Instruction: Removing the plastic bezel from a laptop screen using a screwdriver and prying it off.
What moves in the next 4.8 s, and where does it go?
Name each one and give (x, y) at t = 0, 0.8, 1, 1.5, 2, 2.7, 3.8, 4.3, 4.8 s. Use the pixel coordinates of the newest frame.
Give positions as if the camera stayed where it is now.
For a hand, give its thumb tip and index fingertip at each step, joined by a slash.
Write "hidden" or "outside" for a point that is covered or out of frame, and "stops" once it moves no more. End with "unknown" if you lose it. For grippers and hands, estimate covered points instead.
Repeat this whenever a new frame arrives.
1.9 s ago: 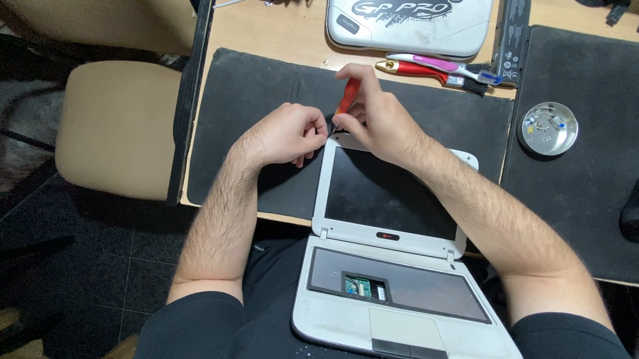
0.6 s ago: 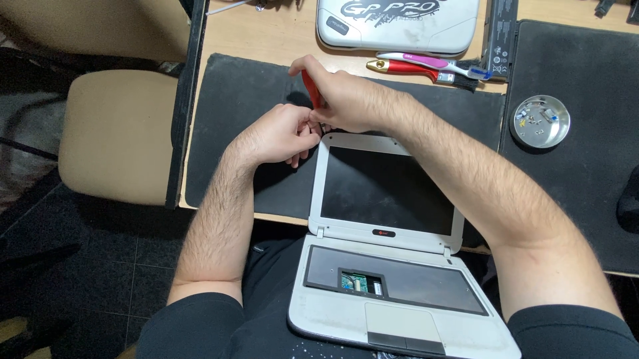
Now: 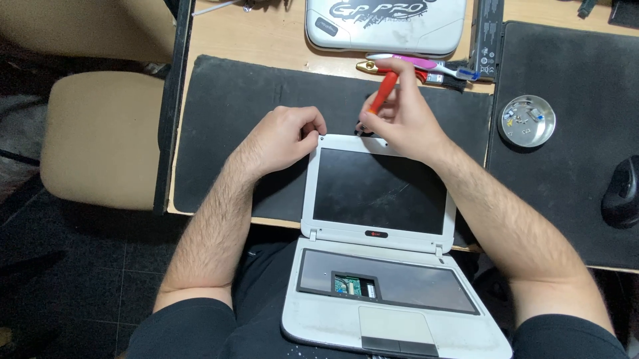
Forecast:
red-orange screwdriver: (378, 100) (387, 105) (384, 107) (379, 107) (364, 113) (447, 90) (451, 117) (443, 123) (449, 111)
left hand: (311, 135)/(320, 138) (313, 133)/(320, 137) (315, 132)/(320, 134) (315, 132)/(320, 133) (316, 132)/(321, 133) (334, 147)/(329, 137) stops
right hand: (365, 116)/(373, 67) (365, 119)/(388, 81) (366, 120)/(386, 83) (361, 119)/(381, 86) (352, 125)/(362, 96) (419, 105)/(456, 56) (422, 135)/(456, 99) (421, 136)/(444, 104) (420, 133)/(449, 86)

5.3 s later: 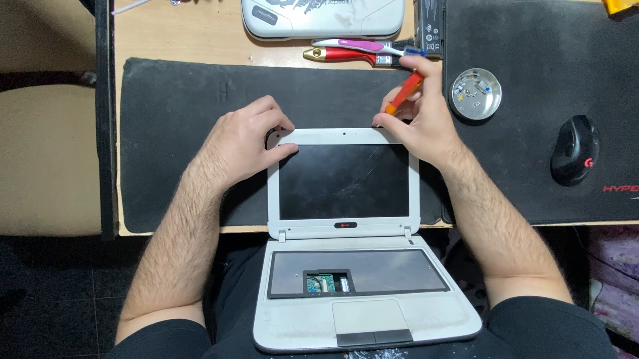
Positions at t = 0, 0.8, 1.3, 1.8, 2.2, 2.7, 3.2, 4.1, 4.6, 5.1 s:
left hand: (293, 145)/(285, 134) (294, 144)/(286, 131) (304, 148)/(286, 131) (329, 147)/(288, 127) (335, 142)/(288, 127) (351, 153)/(335, 131) (379, 148)/(361, 124) (345, 150)/(303, 129) (335, 149)/(293, 134) (313, 148)/(285, 134)
right hand: (377, 118)/(401, 64) (383, 123)/(383, 108) (386, 148)/(386, 131) (367, 149)/(380, 123) (351, 143)/(379, 125) (354, 124)/(382, 132) (377, 110)/(385, 128) (372, 123)/(396, 130) (388, 122)/(408, 131) (393, 130)/(413, 133)

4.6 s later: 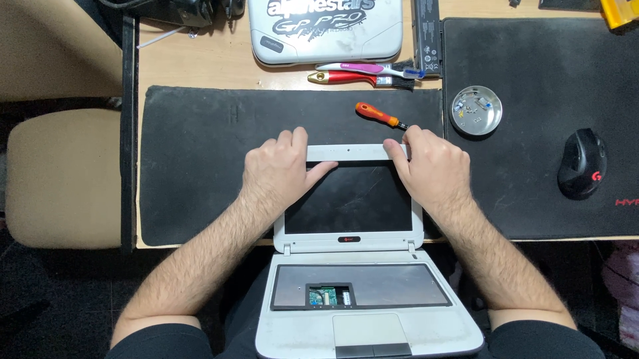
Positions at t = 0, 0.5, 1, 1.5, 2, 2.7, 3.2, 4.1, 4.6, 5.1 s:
white plastic screen bezel: (348, 196) (349, 197) (350, 197) (351, 202) (358, 172) (359, 168) (370, 172) (356, 190) stops
closed white netbook with Alpinestars sticker: (326, 15) (326, 15) (326, 15) (326, 15) (326, 15) (326, 15) (326, 15) (324, 1) (335, 5) (339, 80)
left hand: (337, 166)/(298, 151) (316, 165)/(290, 152) (284, 203)/(284, 193) (280, 240)/(286, 227) (281, 212)/(283, 195) (278, 198)/(277, 186) (292, 185)/(289, 200) (282, 38)/(249, 19) (281, 38)/(271, 13) (261, 117)/(255, 99)
right hand: (387, 139)/(408, 148) (393, 147)/(412, 149) (406, 204)/(410, 182) (424, 230)/(421, 203) (431, 206)/(440, 173) (438, 193)/(441, 186) (440, 192)/(453, 155) (385, 14)/outside (385, 7)/outside (417, 71)/(426, 34)

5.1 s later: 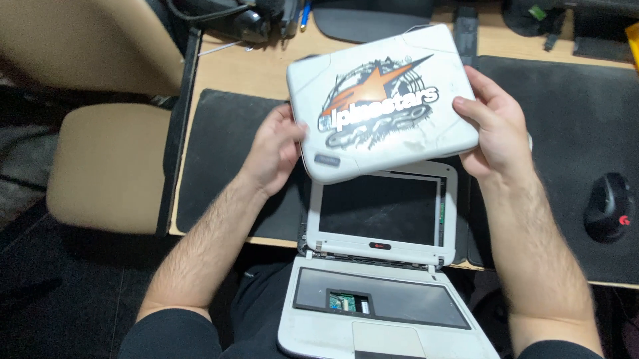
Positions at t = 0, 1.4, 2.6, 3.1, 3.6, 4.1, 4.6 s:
closed white netbook with Alpinestars sticker: (381, 103) (227, 154) (229, 148) (236, 144) (242, 143) stops
left hand: (305, 128)/(300, 112) (202, 148)/(191, 142) (255, 185)/(238, 155) (272, 192)/(245, 153) (281, 187)/(258, 153) (333, 166)/(336, 154) (338, 152)/(344, 147)
right hand: (454, 102)/(465, 70) (265, 199)/(281, 158) (274, 206)/(274, 151) (383, 144)/(377, 121) (424, 157)/(418, 150) (410, 176)/(411, 161) (451, 194)/(434, 155)

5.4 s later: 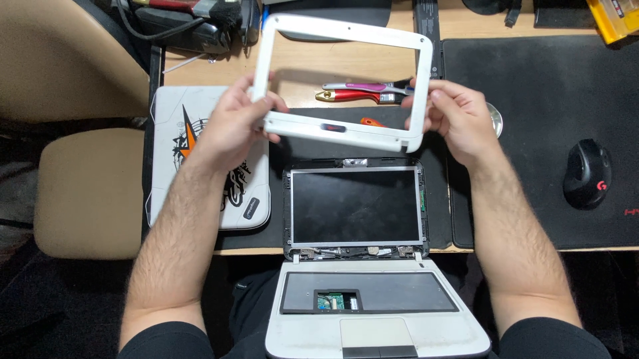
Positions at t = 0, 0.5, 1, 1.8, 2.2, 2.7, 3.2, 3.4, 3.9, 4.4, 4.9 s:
red-orange screwdriver: (372, 123) (372, 123) (372, 123) (372, 123) (372, 123) (372, 123) (372, 123) (372, 123) (419, 130) (407, 125) (420, 125)
white plastic screen bezel: (341, 82) (280, 65) (274, 55) (345, 92) (340, 91) stops
red paintbrush and pink toothbrush: (367, 93) (371, 93) (432, 89) (429, 129) (431, 133) (436, 108) (459, 30) (460, 41) (460, 55) stops
left hand: (272, 98)/(278, 75) (210, 81)/(213, 54) (196, 76)/(203, 50) (287, 120)/(278, 88) (306, 136)/(301, 119) (307, 132)/(307, 117) (310, 131)/(306, 117) (309, 131)/(307, 117) (304, 132)/(306, 118) (311, 133)/(308, 116) (326, 185)/(331, 171)
right hand: (431, 92)/(412, 83) (365, 97)/(368, 57) (433, 113)/(436, 90) (419, 140)/(434, 136) (428, 144)/(443, 142) (429, 131)/(441, 110) (462, 26)/(481, 3) (464, 54)/(473, 33) (414, 130)/(409, 115) (401, 131)/(400, 119) (425, 139)/(429, 118)

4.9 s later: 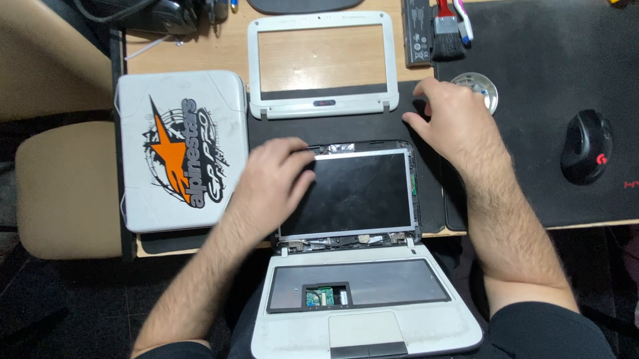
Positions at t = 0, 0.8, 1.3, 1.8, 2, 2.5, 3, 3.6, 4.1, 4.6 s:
red-orange screwdriver: (408, 102) (433, 100) (430, 95) (424, 106) (423, 106) (439, 117) (436, 134) (434, 143) (433, 138) (436, 139)
closed white netbook with Alpinestars sticker: (184, 151) (184, 151) (178, 127) (176, 110) stops
left hand: (310, 173)/(314, 158) (281, 188)/(274, 171) (258, 165)/(246, 144) (259, 151)/(247, 130) (307, 161)/(304, 142) (353, 161)/(357, 150) stops
right hand: (414, 117)/(418, 94) (428, 108)/(432, 81) (427, 102)/(424, 76) (420, 111)/(414, 84) (423, 112)/(420, 80) (436, 113)/(435, 102) (430, 131)/(436, 124) (433, 151)/(428, 120) (454, 123)/(424, 126) (455, 127)/(437, 117)

